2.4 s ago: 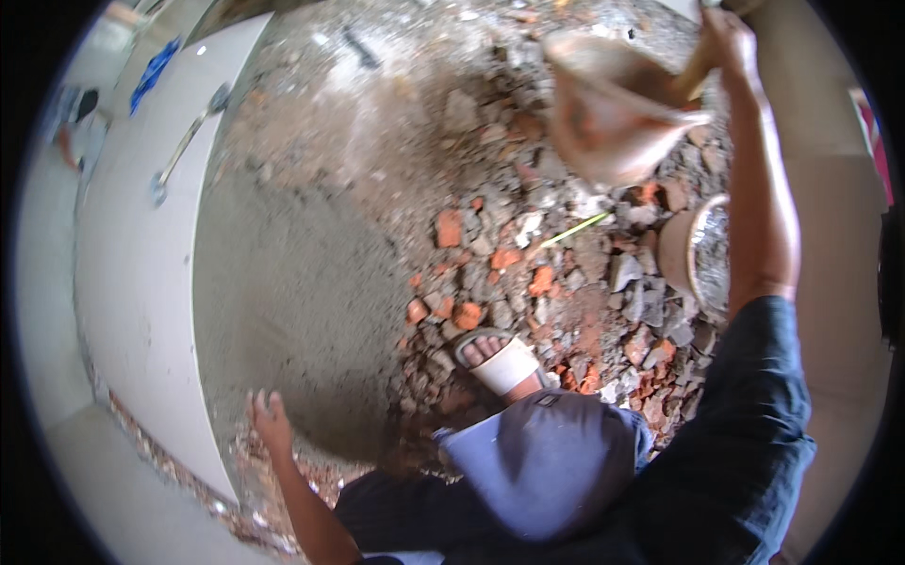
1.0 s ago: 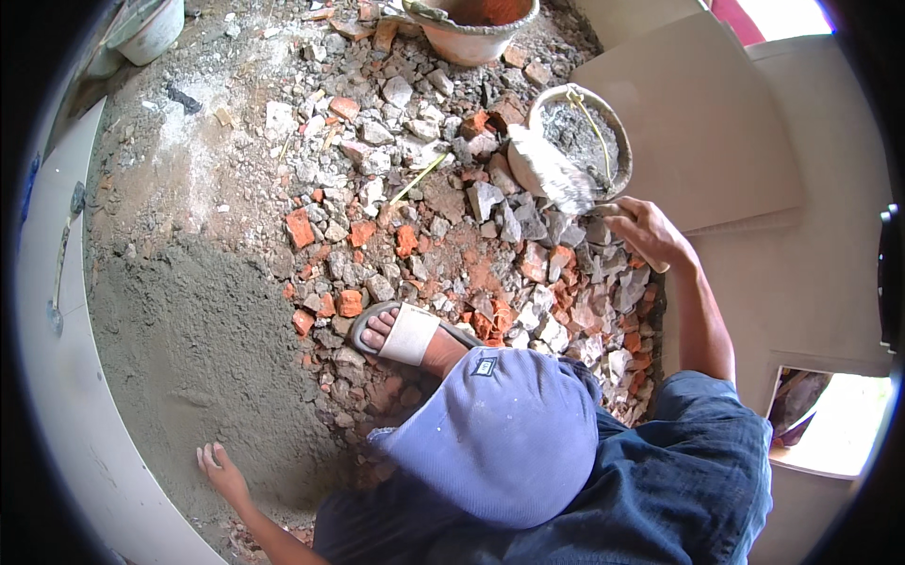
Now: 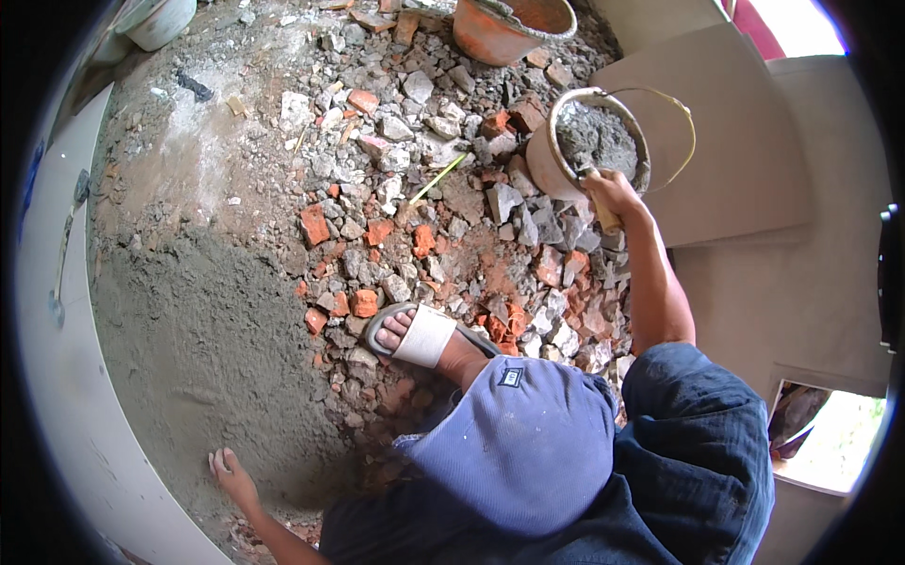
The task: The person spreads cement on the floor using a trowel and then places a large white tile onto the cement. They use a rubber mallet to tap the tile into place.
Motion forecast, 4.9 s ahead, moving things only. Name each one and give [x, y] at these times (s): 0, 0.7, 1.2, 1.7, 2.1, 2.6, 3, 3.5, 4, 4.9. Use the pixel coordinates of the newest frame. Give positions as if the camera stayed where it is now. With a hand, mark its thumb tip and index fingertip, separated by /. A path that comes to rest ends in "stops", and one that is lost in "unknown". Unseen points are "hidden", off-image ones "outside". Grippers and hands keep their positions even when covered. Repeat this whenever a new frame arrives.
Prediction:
trowel with wooden handle: [594, 177] [410, 156] [145, 236] [124, 313] [117, 297] [112, 265] [215, 239] [116, 291] [202, 220] [263, 221]
left hand: [224, 452]/[218, 453] [249, 509]/[233, 510] outside [457, 553]/[458, 554] [464, 548]/[467, 548] [465, 545]/[466, 545] [453, 554]/[453, 554] [469, 549]/[475, 549] [462, 549]/[465, 548] [432, 549]/[434, 549]
right hand: [584, 182]/[587, 190] [457, 185]/[452, 171] [177, 242]/[182, 226] [135, 337]/[136, 322] [126, 295]/[119, 277] [109, 268]/[118, 246] [220, 223]/[223, 211] [115, 284]/[118, 271] [212, 188]/[208, 179] [285, 193]/[287, 190]

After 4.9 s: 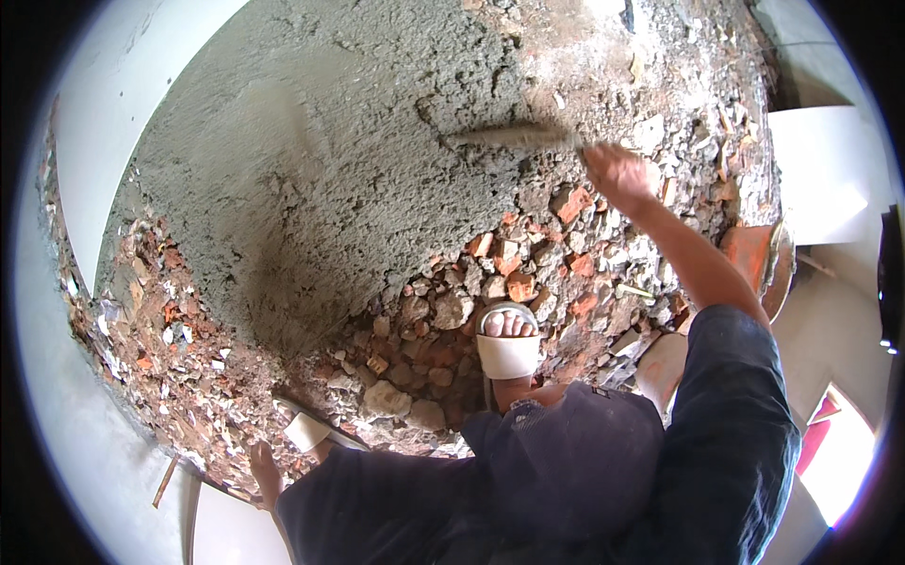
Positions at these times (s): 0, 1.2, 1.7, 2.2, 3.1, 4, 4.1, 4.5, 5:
trowel with wooden handle: [544, 137] [564, 155] [382, 165] [407, 84] [474, 180] [703, 431] stops
left hand: [262, 445]/[259, 443] [270, 447]/[270, 440] [275, 444]/[271, 440] [281, 446]/[278, 441] [254, 420]/[250, 413] outside outside outside outside
right hand: [586, 158]/[588, 157] [563, 204]/[565, 198] [379, 227]/[388, 216] [421, 121]/[423, 112] [505, 252]/[508, 239] [651, 528]/[652, 522] [612, 554]/[614, 547] unknown

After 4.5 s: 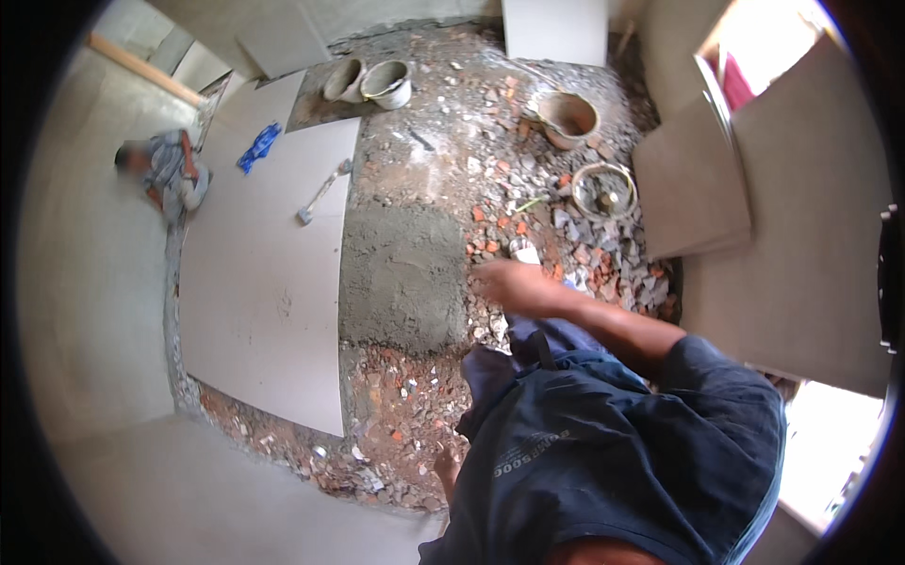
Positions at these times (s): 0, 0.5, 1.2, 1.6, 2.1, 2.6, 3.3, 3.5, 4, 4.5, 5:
large white tile: [690, 184] [690, 184] [690, 184] [690, 184] [686, 185] [687, 177] [679, 186] [690, 195] [710, 232] [644, 271] [583, 320]
left hand: [480, 399]/[481, 395] [476, 415]/[476, 411] [456, 398]/[452, 400] [513, 380]/[502, 390] [518, 386]/[514, 403] [539, 392]/[526, 408] [548, 426]/[535, 444] [550, 401]/[530, 412] [533, 317]/[528, 321] [555, 171]/[544, 176] [447, 331]/[470, 323]
right hand: [483, 295]/[475, 282] [196, 533]/[182, 515] [710, 273]/[709, 277] [732, 197]/[739, 195] [729, 219]/[742, 221] [720, 203]/[730, 207] [704, 177]/[710, 188] [720, 186]/[725, 199] [756, 246]/[767, 260] [723, 298]/[737, 299] [658, 327]/[662, 322]

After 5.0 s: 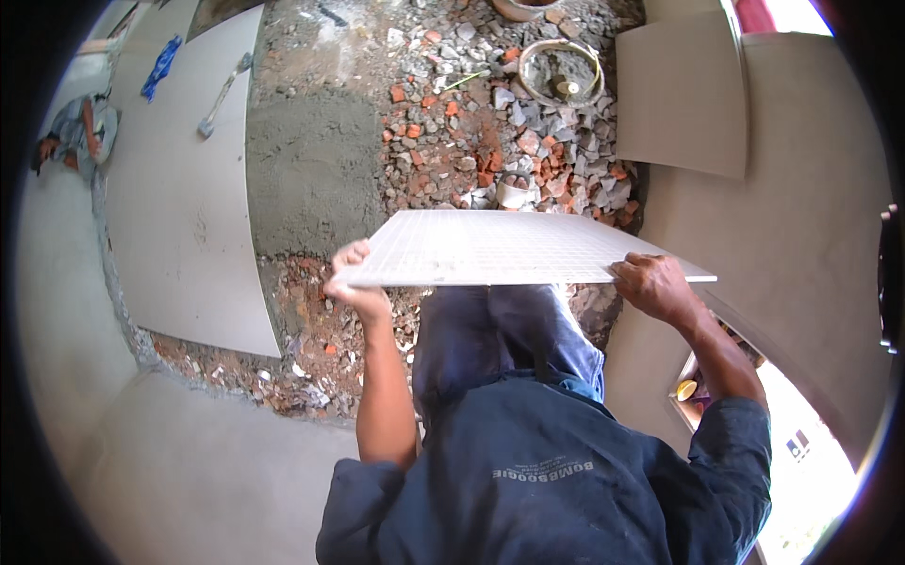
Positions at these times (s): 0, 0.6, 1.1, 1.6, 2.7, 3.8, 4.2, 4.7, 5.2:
large white tile: [516, 247] [510, 252] [507, 246] [446, 160] [250, 175] [342, 181] [322, 178] stops
left hand: [314, 290]/[353, 265] [382, 332]/[403, 305] [430, 325]/[399, 296] [284, 285]/[289, 274] [258, 336]/[284, 346] [331, 265]/[342, 269] [310, 257]/[321, 261] [306, 255]/[318, 258] [312, 256]/[325, 261]
right hand: [618, 284]/[626, 278] [620, 281]/[617, 264] [616, 264]/[616, 247] [570, 76]/[596, 55] unknown

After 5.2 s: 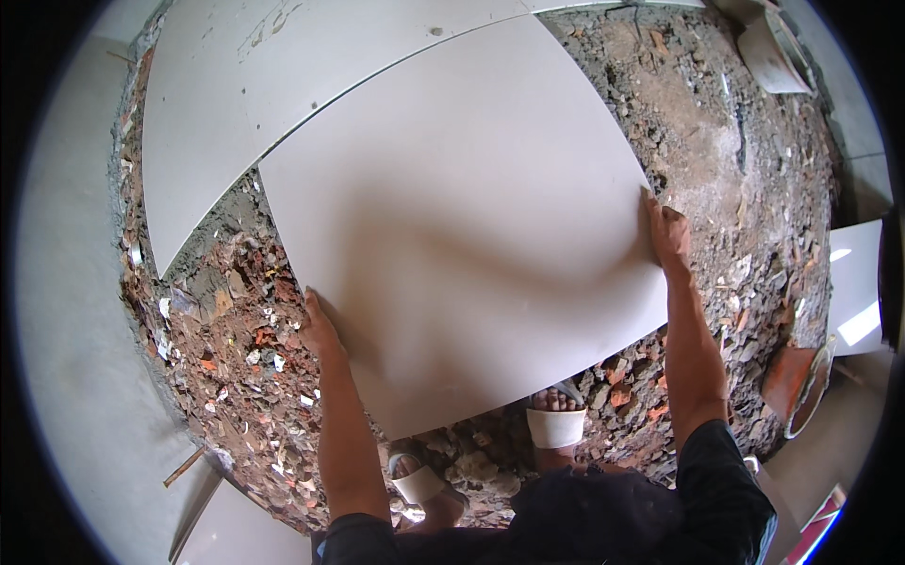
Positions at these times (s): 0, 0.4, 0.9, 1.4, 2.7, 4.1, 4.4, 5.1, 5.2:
large white tile: [460, 223] [459, 220] [461, 221] [470, 221] [468, 212] stops
rubber mallet: outside outside outside outside hidden [663, 118] [635, 173] [605, 144] [566, 156]
left hand: [309, 292]/[317, 306] [303, 290]/[316, 303] [306, 286]/[318, 306] [311, 280]/[329, 313] [419, 154]/[380, 128] [413, 99]/[372, 79] [409, 95]/[367, 73] [444, 257]/[385, 216] [444, 256]/[386, 215]
right hand: [650, 193]/[652, 217] [647, 191]/[650, 220] [648, 195]/[654, 216] [656, 194]/[663, 217] [443, 117]/[462, 77] [652, 122]/[644, 140] [628, 199]/[622, 193] [577, 235]/[583, 232] [547, 225]/[556, 222]

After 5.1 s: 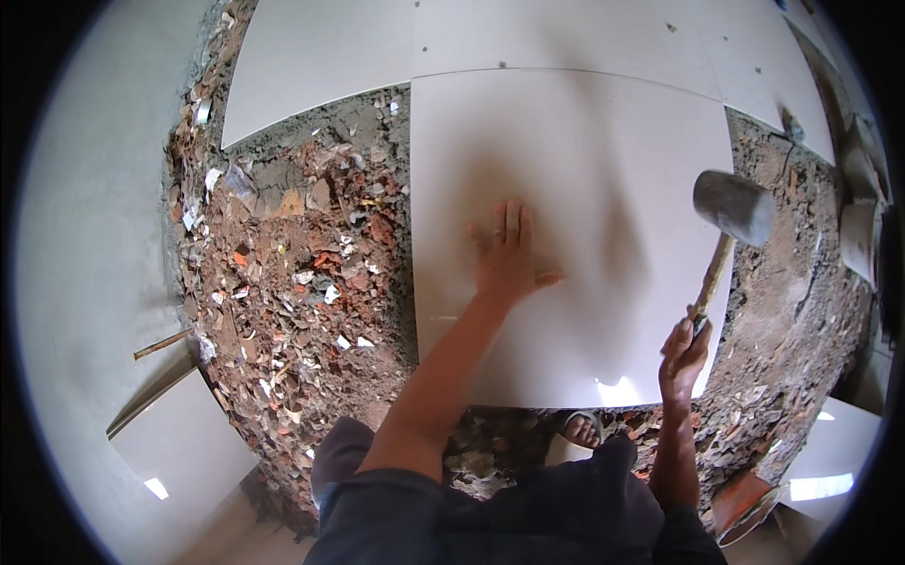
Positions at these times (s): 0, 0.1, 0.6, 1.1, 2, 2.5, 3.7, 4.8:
rubber mallet: [721, 247] [684, 238] [637, 198] [589, 153] [549, 104] [557, 115] [574, 357] [614, 376]
left hand: [559, 276]/[522, 209] [561, 275]/[524, 209] [564, 278]/[524, 208] [565, 280]/[525, 206] [555, 282]/[529, 206] [556, 281]/[530, 205] [483, 316]/[494, 250] [423, 390]/[440, 345]
right hand: [682, 320]/[680, 316] [663, 298]/[665, 296] [617, 259]/[627, 253] [585, 220]/[601, 224] [568, 192]/[585, 200] [564, 195]/[583, 209] [556, 411]/[572, 398] [586, 409]/[591, 409]

